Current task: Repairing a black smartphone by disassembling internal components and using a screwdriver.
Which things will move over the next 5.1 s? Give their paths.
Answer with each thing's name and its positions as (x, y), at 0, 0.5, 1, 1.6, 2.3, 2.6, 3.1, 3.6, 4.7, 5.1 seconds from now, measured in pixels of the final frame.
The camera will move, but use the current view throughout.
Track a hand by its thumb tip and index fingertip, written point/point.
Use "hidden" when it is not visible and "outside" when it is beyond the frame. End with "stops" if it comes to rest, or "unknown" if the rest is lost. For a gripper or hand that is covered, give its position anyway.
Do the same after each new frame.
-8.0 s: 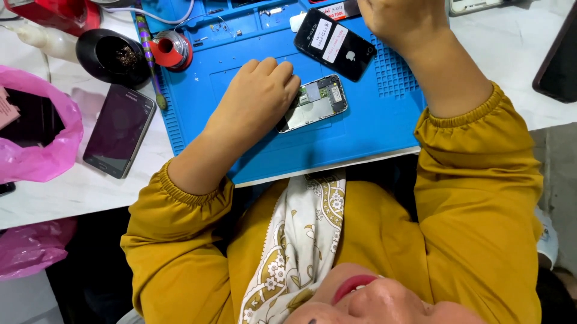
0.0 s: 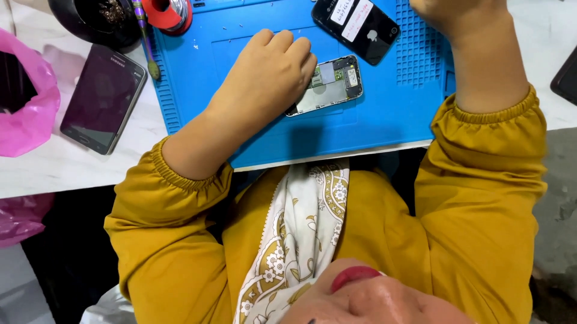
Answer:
opened smartphone with exposed internals: (323, 86) (323, 86) (322, 90) (345, 109) (342, 108) (342, 107) (342, 109) (344, 109) stops
black precision screwdriver: hidden hidden hidden (379, 65) (352, 78) (347, 80) (343, 76) (346, 68) (344, 68) (349, 80)
left hand: (292, 56)/(290, 78) (291, 63)/(291, 75) (308, 108)/(295, 72) (318, 141)/(320, 88) (320, 119)/(311, 87) (329, 97)/(328, 82) (328, 89)/(329, 81) (333, 83)/(325, 82) (336, 87)/(316, 86) (340, 86)/(322, 85)

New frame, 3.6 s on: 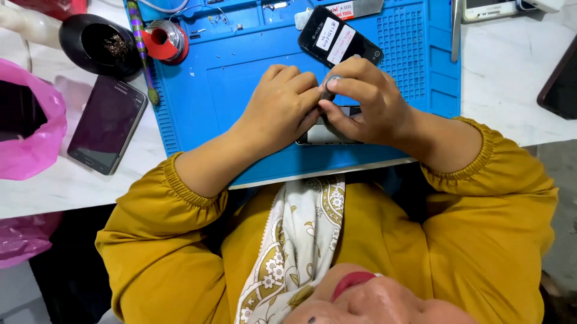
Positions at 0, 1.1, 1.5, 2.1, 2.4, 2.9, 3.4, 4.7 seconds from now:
black precision screwdriver: (329, 89) (325, 90) (331, 101) (362, 85) (361, 83) (359, 77) (397, 54) (381, 71)
left hand: (321, 102)/(313, 101) (324, 106)/(305, 105) (327, 105)/(311, 105) (301, 80)/(303, 95) (298, 87)/(299, 106) (301, 89)/(301, 105) (272, 76)/(267, 86) (265, 87)/(248, 82)
right hand: (322, 105)/(332, 90) (319, 108)/(314, 94) (327, 109)/(319, 105) (353, 97)/(388, 78) (352, 95)/(385, 75) (352, 88)/(383, 65) (396, 64)/(427, 42) (374, 83)/(403, 64)

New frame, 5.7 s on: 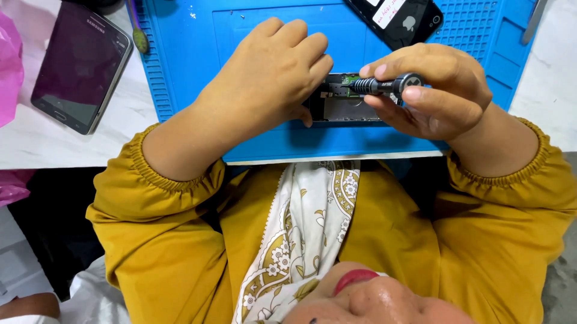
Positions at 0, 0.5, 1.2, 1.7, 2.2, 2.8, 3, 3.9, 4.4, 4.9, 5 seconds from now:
opened smartphone with exposed internals: (354, 98) (363, 94) (376, 88) (369, 98) (369, 98) (370, 106) (372, 111) (373, 116) stops
black precision screwdriver: (379, 86) (378, 86) (376, 58) (368, 65) (362, 75) (368, 79) (357, 80) (368, 74) (370, 76) (364, 76) (366, 72)
left hand: (306, 122)/(308, 71) (315, 114)/(312, 69) (328, 88)/(326, 60) (353, 79)/(362, 58) (364, 84)/(353, 59) (353, 80)/(363, 66) (364, 92)/(368, 46) (306, 82)/(370, 17) (294, 75)/(360, 22) (286, 58)/(344, 16) (291, 71)/(359, 2)
right hand: (371, 96)/(407, 95) (371, 95)/(404, 95) (364, 77)/(400, 66) (357, 79)/(386, 71) (360, 94)/(378, 84) (362, 95)/(376, 87) (357, 94)/(370, 84) (359, 90)/(386, 73) (362, 87)/(387, 77) stops

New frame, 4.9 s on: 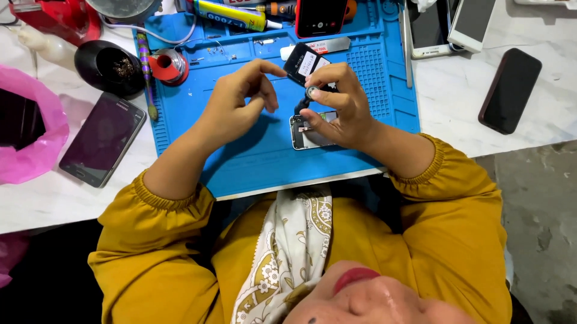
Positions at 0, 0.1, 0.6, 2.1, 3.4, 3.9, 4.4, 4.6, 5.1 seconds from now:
black precision screwdriver: (305, 101) (305, 98) (303, 101) (304, 102) (332, 69) (328, 75) (349, 55) (353, 54) (346, 59)
left hand: (257, 103)/(287, 73) (261, 111)/(293, 64) (263, 114)/(295, 68) (291, 115)/(287, 114) (286, 101)/(283, 118) (306, 109)/(297, 116) (295, 111)/(296, 123) (291, 110)/(295, 121) (290, 103)/(293, 118)
right hand: (303, 110)/(313, 97) (305, 109)/(314, 94) (299, 116)/(313, 97) (295, 112)/(310, 93) (321, 87)/(356, 55) (315, 91)/(351, 61) (334, 71)/(376, 40) (338, 69)/(381, 43) (342, 67)/(398, 36)

